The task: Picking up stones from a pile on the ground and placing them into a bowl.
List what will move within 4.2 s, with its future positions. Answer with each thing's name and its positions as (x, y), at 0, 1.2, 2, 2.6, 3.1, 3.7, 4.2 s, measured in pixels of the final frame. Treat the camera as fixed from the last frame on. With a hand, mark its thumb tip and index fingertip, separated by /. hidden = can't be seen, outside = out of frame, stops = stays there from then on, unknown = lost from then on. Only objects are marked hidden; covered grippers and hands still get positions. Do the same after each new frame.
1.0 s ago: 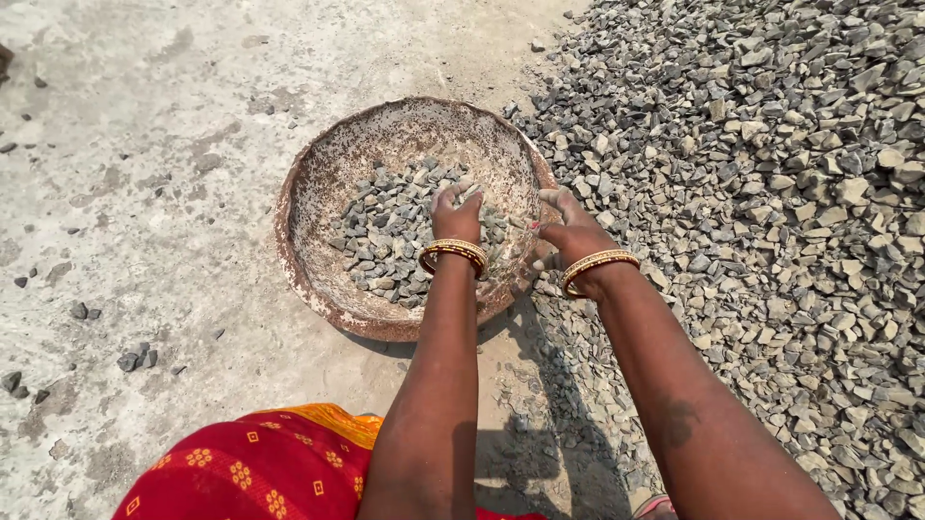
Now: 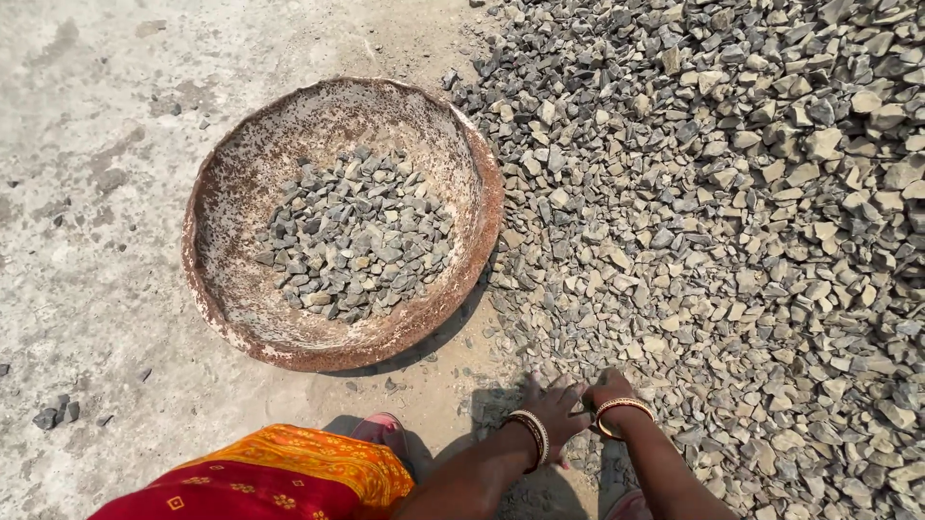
left hand: (560, 467)/(590, 419) (562, 446)/(571, 446) (548, 455)/(565, 442) (510, 352)/(501, 314) (522, 387)/(524, 329) (520, 375)/(524, 330) (515, 375)/(524, 345)
right hand: (589, 393)/(608, 382) (593, 418)/(610, 407) (575, 434)/(598, 409) (609, 374)/(625, 366) (546, 382)/(575, 364) (555, 380)/(572, 352) (537, 386)/(557, 357)

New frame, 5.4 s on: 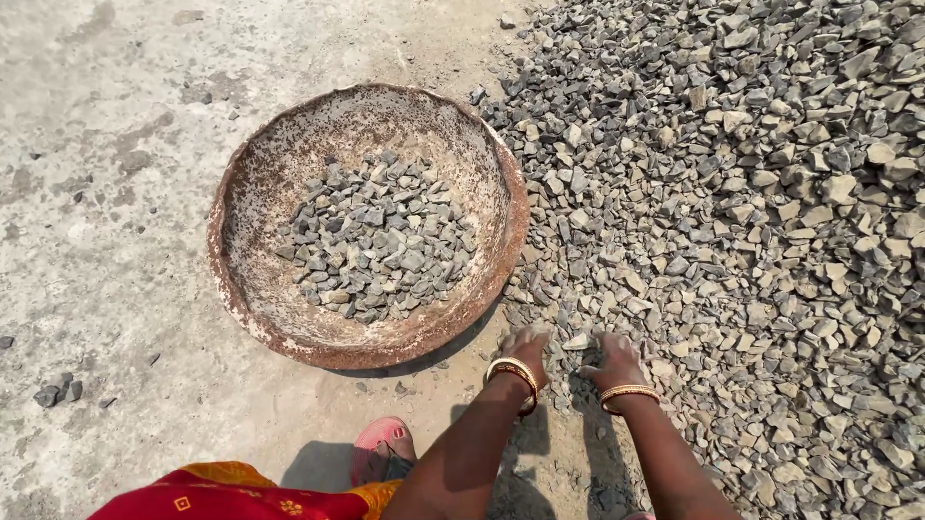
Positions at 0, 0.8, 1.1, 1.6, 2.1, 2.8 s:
handful of grey stones: (572, 355) (561, 373) (566, 366) (494, 241) hidden hidden
handful of grey stones: hidden hidden hidden hidden (578, 355) (553, 376)
left hand: (553, 380)/(549, 331) (537, 386)/(553, 366) (552, 377)/(556, 351) (486, 240)/(470, 195) (553, 356)/(562, 317) (533, 382)/(553, 356)
right hand: (583, 374)/(599, 337) (570, 399)/(571, 372) (563, 384)/(568, 361) (516, 252)/(520, 220) (592, 363)/(608, 348) (541, 408)/(560, 370)

